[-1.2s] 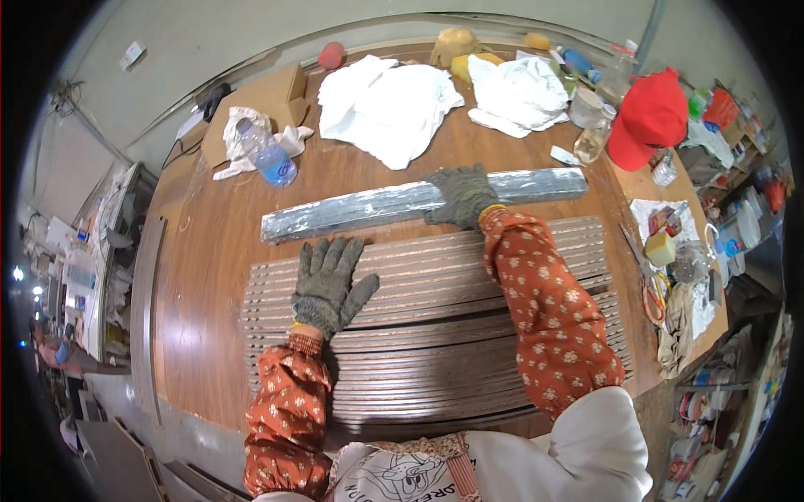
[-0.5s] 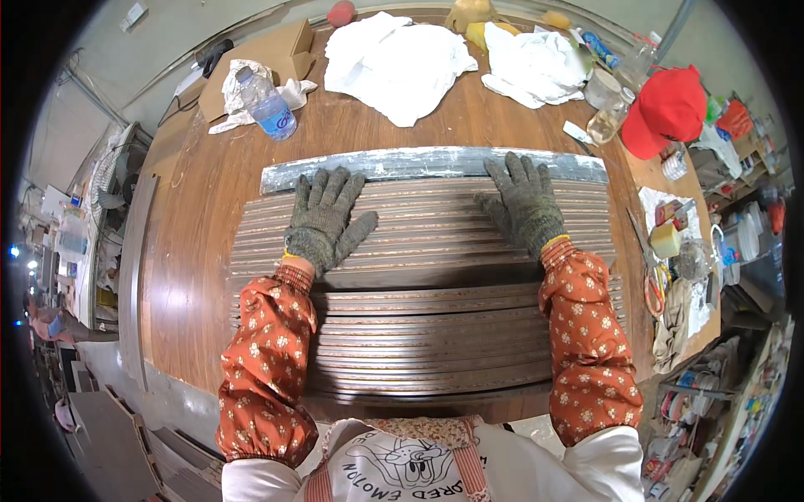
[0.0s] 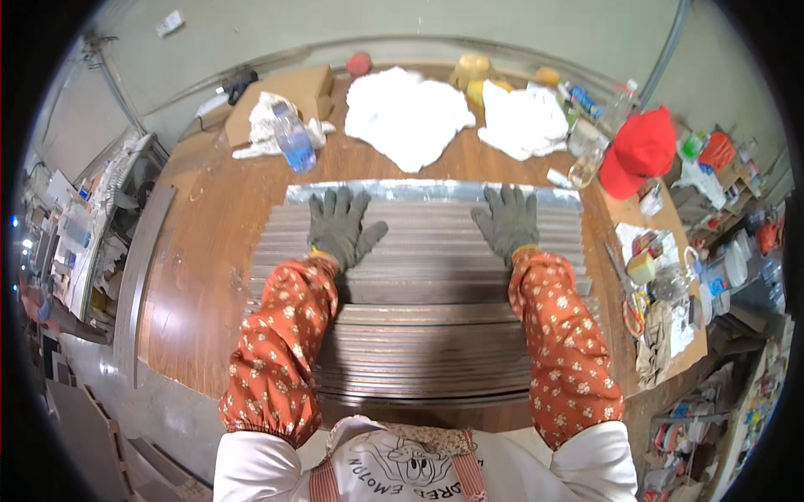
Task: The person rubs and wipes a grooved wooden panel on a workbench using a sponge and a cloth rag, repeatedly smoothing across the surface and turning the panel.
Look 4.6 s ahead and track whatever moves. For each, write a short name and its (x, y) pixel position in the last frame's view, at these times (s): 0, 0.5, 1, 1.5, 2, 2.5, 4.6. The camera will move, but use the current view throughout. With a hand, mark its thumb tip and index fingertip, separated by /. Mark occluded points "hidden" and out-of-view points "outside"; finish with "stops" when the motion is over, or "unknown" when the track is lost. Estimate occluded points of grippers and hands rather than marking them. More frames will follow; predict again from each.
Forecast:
grooved wooden panel of slats: (425, 299) (411, 306) (399, 307) (402, 304) (399, 306) (432, 305) (437, 298)
left hand: (381, 228)/(363, 195) (402, 348)/(402, 299) (398, 321)/(396, 274) (373, 403)/(357, 354) (298, 358)/(270, 319) (256, 340)/(242, 306) (240, 281)/(238, 260)
right hand: (474, 214)/(491, 187) (478, 311)/(484, 267) (489, 278)/(499, 239) (526, 361)/(541, 322) (621, 315)/(613, 307) (595, 335)/(602, 316) (610, 276)/(608, 262)

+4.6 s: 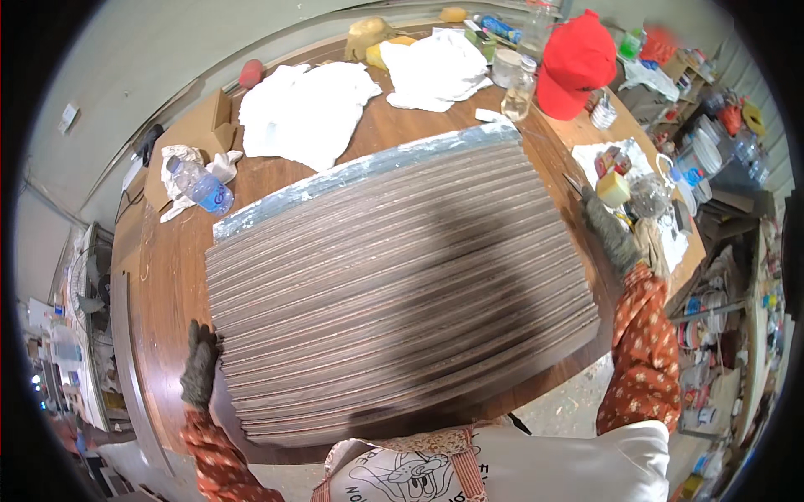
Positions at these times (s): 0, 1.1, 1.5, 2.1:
grooved wooden panel of slats: (396, 291) (392, 301) (385, 306) (419, 301)
left hand: (208, 338)/(200, 316) (247, 405)/(230, 390) (242, 399)/(225, 386) (378, 410)/(350, 376)
right hand: (583, 206)/(577, 189) (588, 286)/(595, 267) (588, 276)/(594, 259) (609, 275)/(607, 260)

